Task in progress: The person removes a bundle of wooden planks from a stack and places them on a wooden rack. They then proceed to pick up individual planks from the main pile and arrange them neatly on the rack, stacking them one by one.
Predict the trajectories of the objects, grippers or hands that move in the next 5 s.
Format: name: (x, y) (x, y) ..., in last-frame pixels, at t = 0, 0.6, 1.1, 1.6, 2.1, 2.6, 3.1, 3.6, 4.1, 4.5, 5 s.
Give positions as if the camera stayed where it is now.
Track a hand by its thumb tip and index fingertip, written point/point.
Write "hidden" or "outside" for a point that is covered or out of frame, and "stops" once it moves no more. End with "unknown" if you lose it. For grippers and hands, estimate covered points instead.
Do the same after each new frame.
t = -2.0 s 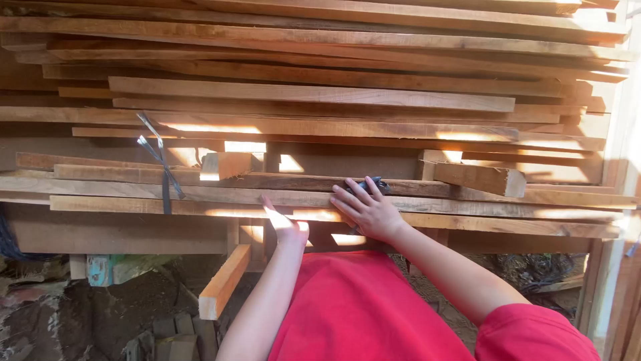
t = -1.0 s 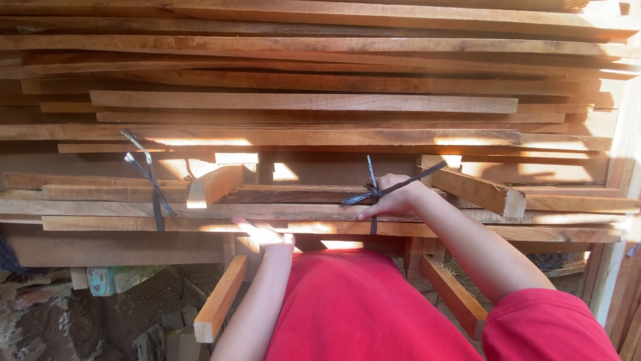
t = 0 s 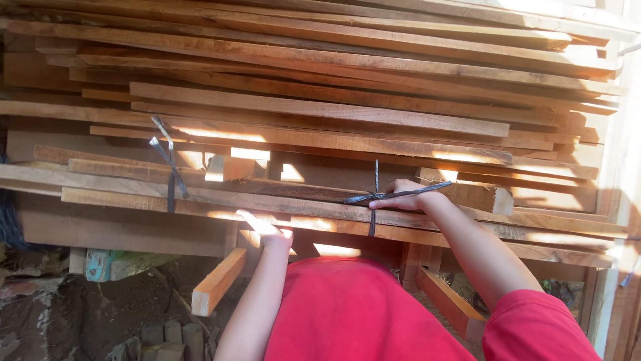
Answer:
tied bundle of wooden planks: (301, 208) (296, 219) (327, 253) (422, 300) (559, 240) (617, 185) (605, 163) (576, 162) (574, 160) (577, 158) (571, 160)
left hand: (237, 215)/(254, 217) (235, 231)/(259, 231) (232, 310)/(269, 247) outside/(410, 291) (625, 251)/(600, 235) outside/(628, 145) outside/(639, 108) (623, 112)/(579, 120) (611, 120)/(562, 112) (604, 116)/(565, 111) (587, 116)/(554, 109)
right hand: (369, 209)/(385, 207) (394, 237)/(412, 229) (478, 328)/(494, 296) outside outside outside (619, 232)/(582, 242) (595, 230)/(567, 242) (548, 241)/(604, 240) (560, 244)/(605, 236) (561, 240)/(608, 234)

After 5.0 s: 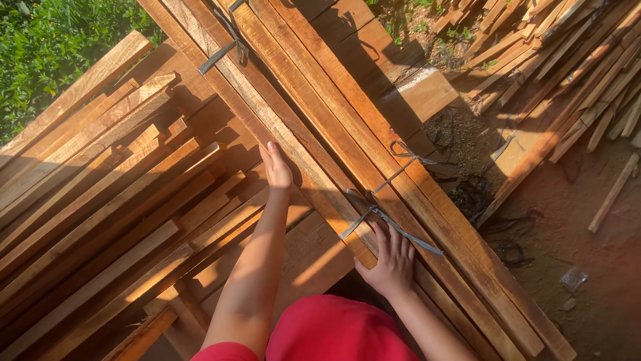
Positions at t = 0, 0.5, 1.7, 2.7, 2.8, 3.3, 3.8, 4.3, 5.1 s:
tied bundle of wooden planks: (312, 168) (315, 166) (312, 164) (348, 163) (342, 143) stops
left hand: (269, 146)/(262, 144) (277, 140)/(268, 150) (276, 140)/(273, 142) (160, 304)/(162, 281) outside/(122, 341) outside outside outside outside
right hand: (355, 256)/(376, 223) (353, 261)/(384, 222) (368, 267)/(392, 229) (375, 269)/(383, 249) (350, 293)/(354, 277) outside outside outside outside

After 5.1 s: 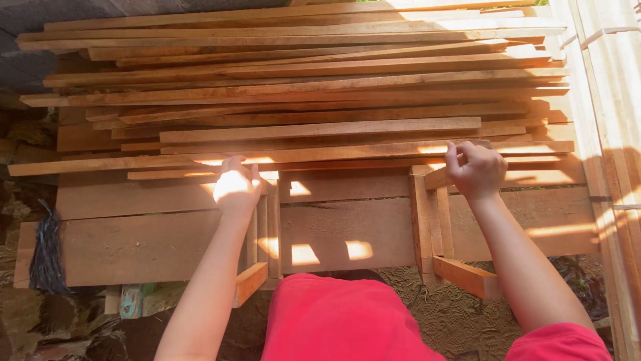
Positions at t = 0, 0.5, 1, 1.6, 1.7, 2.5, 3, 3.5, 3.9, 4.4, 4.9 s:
long knotted wooden plank: (303, 87) (303, 87) (303, 87) (303, 87) (303, 87) (344, 113) (357, 199) (363, 195) (333, 202) (334, 204) (336, 215)
left hand: (255, 168)/(244, 163) (301, 166)/(289, 165) (295, 167)/(295, 156) (301, 154)/(296, 145) (307, 141)/(300, 132) (288, 122)/(287, 105) (316, 210)/(296, 206) (310, 209)/(307, 195) (308, 211)/(306, 200) (318, 206)/(307, 199) (319, 217)/(307, 210)
right hand: (449, 146)/(455, 156) (388, 144)/(393, 137) (371, 164)/(372, 143) (371, 151)/(372, 134) (366, 142)/(371, 130) (389, 113)/(402, 104) (406, 207)/(426, 204) (384, 209)/(387, 193) (376, 212)/(376, 198) (376, 211)/(374, 197) (368, 217)/(375, 211)

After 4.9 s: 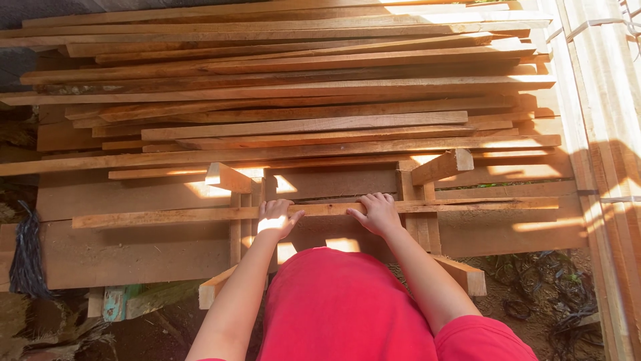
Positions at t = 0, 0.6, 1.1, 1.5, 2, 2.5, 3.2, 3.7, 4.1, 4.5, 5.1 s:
long knotted wooden plank: (320, 210) (320, 219) (322, 230) (325, 245) (324, 251) (331, 252) stops
long reddish wooden plank: (283, 64) (283, 64) (283, 64) (283, 64) (283, 64) (283, 64) (301, 65) (308, 81) (311, 115) (331, 112) (346, 186)
left hand: (302, 212)/(291, 205) (301, 226)/(291, 213) (301, 240)/(290, 228) (300, 254)/(294, 237) (301, 254)/(295, 247) (310, 237)/(297, 245) (284, 81)/(266, 62) (282, 98)/(266, 75) (282, 129)/(276, 111) (289, 127)/(288, 114) (316, 203)/(308, 192)
right hand: (351, 210)/(358, 204) (350, 223)/(359, 212) (353, 237)/(361, 225) (352, 253)/(359, 238) (355, 255)/(358, 244) (352, 216)/(356, 211) (348, 79)/(360, 54) (353, 97)/(366, 74) (360, 127)/(362, 102) (381, 127)/(387, 106) (379, 194)/(391, 182)

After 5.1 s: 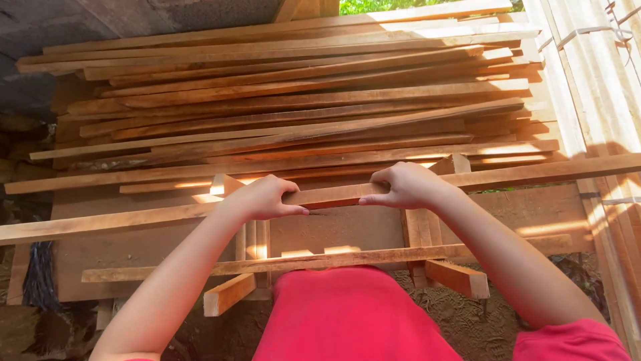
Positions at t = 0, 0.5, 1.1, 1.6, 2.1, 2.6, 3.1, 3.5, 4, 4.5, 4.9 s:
long reddish wooden plank: (330, 197) (323, 206) (317, 209) (319, 238) (321, 257) stops
left hand: (301, 214)/(295, 203) (304, 220)/(302, 206) (304, 224)/(291, 204) (306, 239)/(296, 232) (302, 256)/(298, 252) (303, 258)/(298, 253) (303, 258)/(297, 253) (304, 258)/(297, 252) (305, 259)/(296, 254) (300, 261)/(290, 247) (305, 278)/(291, 250)
right hand: (362, 203)/(375, 192) (351, 213)/(354, 199) (344, 216)/(350, 202) (349, 235)/(356, 230) (353, 254)/(358, 249) (353, 255)/(360, 249) (353, 255)/(360, 248) (352, 254)/(359, 247) (352, 258)/(362, 245) (351, 259)/(358, 243) (351, 273)/(359, 247)

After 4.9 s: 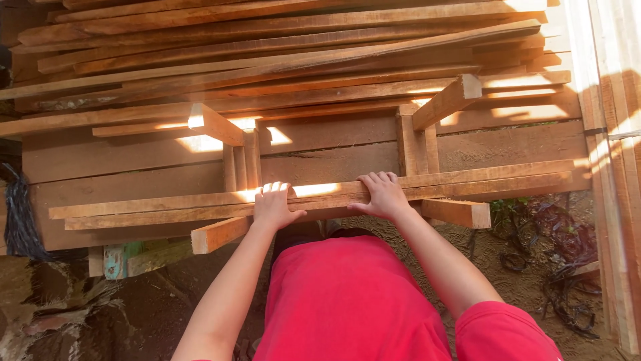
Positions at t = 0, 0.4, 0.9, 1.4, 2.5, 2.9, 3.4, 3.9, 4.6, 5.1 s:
slightly curved wooden plank: (287, 43) (287, 43) (287, 43) (287, 43) (297, 47) (294, 53) (303, 46) (326, 94) (325, 136) (313, 148)
left hand: (303, 212)/(287, 186) (304, 199)/(288, 188) (302, 173)/(289, 175) (300, 75)/(288, 67) (290, 56)/(275, 44) (289, 60)/(278, 49) (282, 57)/(268, 61) (311, 104)/(291, 110) (315, 144)/(305, 139) (304, 156)/(294, 148)
right hand: (351, 206)/(359, 180) (349, 203)/(359, 178) (347, 151)/(352, 146) (339, 63)/(346, 47) (333, 53)/(344, 37) (338, 55)/(345, 39) (330, 44)/(344, 32) (360, 97)/(374, 94) (350, 141)/(354, 129) (340, 146)/(350, 140)

